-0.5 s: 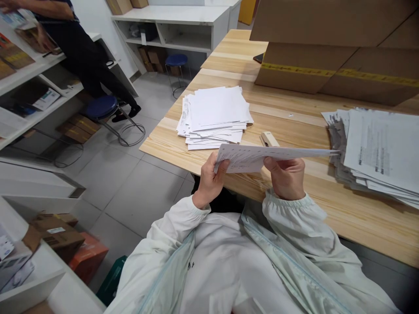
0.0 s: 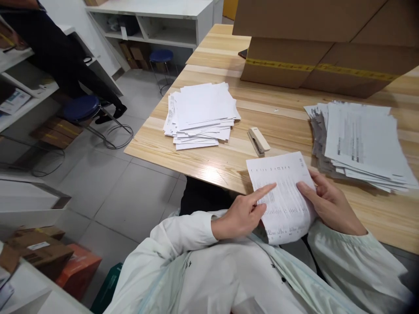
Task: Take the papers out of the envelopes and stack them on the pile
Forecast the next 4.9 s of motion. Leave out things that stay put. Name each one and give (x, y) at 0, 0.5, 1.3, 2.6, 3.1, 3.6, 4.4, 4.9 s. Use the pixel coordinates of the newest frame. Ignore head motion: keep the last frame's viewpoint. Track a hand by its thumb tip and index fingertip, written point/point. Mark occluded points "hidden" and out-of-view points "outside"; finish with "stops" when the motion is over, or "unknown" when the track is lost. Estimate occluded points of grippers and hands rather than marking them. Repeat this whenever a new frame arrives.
printed paper sheets: (283, 195) (287, 186) (270, 189) (237, 180) (292, 154) (359, 123) stops
left hand: (268, 204)/(272, 185) (272, 187)/(283, 183) (252, 180)/(263, 178) (214, 201)/(236, 201) (221, 146)/(230, 142) (203, 120)/(201, 113) (204, 117)/(202, 114) (205, 117)/(202, 116)
right hand: (296, 181)/(295, 169) (305, 174)/(309, 161) (248, 131)/(249, 126) (268, 186)/(254, 170) unknown

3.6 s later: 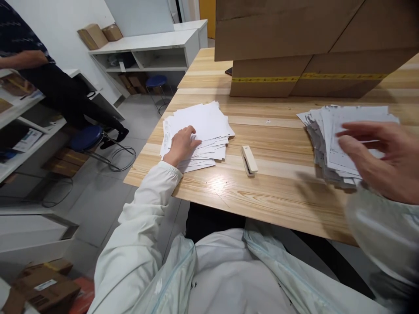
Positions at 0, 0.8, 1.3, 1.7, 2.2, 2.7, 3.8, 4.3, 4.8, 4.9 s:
blank white paper sheets: (200, 121) (198, 121) (197, 122) (197, 122) (195, 120) (197, 121) (196, 122) (198, 125) (227, 167) (240, 192)
left hand: (198, 141)/(195, 134) (198, 138)/(196, 136) (199, 139)/(197, 138) (200, 141)/(196, 136) (184, 131)/(185, 128) (193, 138)/(195, 132) (195, 138)/(195, 133) (193, 138)/(195, 144) (229, 213)/(240, 210) (196, 215)/(187, 187)
right hand: (341, 137)/(337, 124) (220, 130)/(220, 129) (216, 137)/(219, 134) (214, 139)/(219, 133) (215, 135)/(217, 132) (218, 132)/(219, 130) (214, 127)/(217, 128) (219, 122)/(219, 125) (223, 157)/(228, 160) (237, 174)/(241, 179)

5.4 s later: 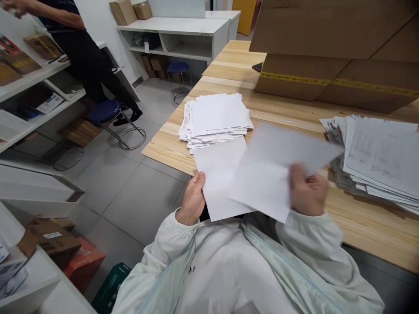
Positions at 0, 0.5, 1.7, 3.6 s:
blank white paper sheets: (249, 174) (234, 177) (247, 153) (288, 199)
left hand: (207, 171)/(212, 169) (209, 166)/(215, 165) (222, 148)/(224, 146) (271, 197)/(278, 188)

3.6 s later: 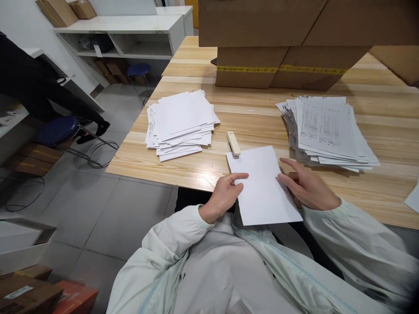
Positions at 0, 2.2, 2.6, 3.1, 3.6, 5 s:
blank white paper sheets: (262, 185) (322, 115) stops
left hand: (243, 188)/(250, 178) (185, 132)/(183, 120) (177, 124)/(181, 118) (177, 127)/(181, 122) (181, 127)/(180, 120) (184, 125)/(181, 121)
right hand: (280, 174)/(280, 162) (292, 111)/(289, 104) (211, 112)/(212, 115) (207, 115)/(204, 113) (205, 119)/(201, 112) (195, 115)/(197, 115)

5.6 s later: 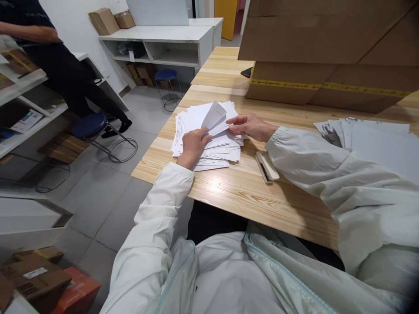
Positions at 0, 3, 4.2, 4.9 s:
blank white paper sheets: (211, 119) (236, 206) (282, 168) (272, 177)
left hand: (211, 136)/(208, 131) (203, 186)/(211, 176) (230, 184)/(237, 173) (250, 184)/(249, 178)

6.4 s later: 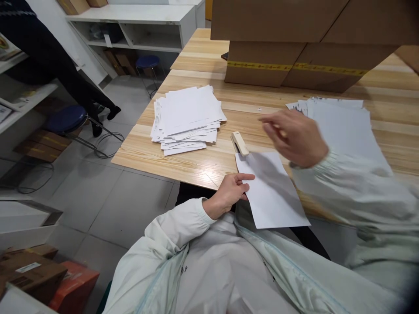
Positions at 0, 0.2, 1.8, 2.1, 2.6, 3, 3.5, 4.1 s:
blank white paper sheets: (272, 190) (273, 195) (337, 130) stops
single white paper sheet: (190, 110) (190, 110) (190, 110) (190, 102) (187, 103) (185, 102) (183, 105) (183, 112)
cream stapler: (240, 144) (239, 144) (232, 142) stops
left hand: (249, 189)/(257, 178) (249, 187)/(256, 177) (186, 123)/(189, 114) (187, 122)/(193, 111) (175, 124)/(190, 117) (187, 127)/(191, 115) (185, 130)/(191, 119) (177, 127)/(185, 127)
right hand: (264, 126)/(257, 123) (227, 125)/(223, 119) (346, 147)/(371, 123) (266, 146)/(265, 131) (259, 150)/(256, 139) (257, 150)/(256, 139) (256, 150)/(254, 143) (255, 150)/(254, 143)

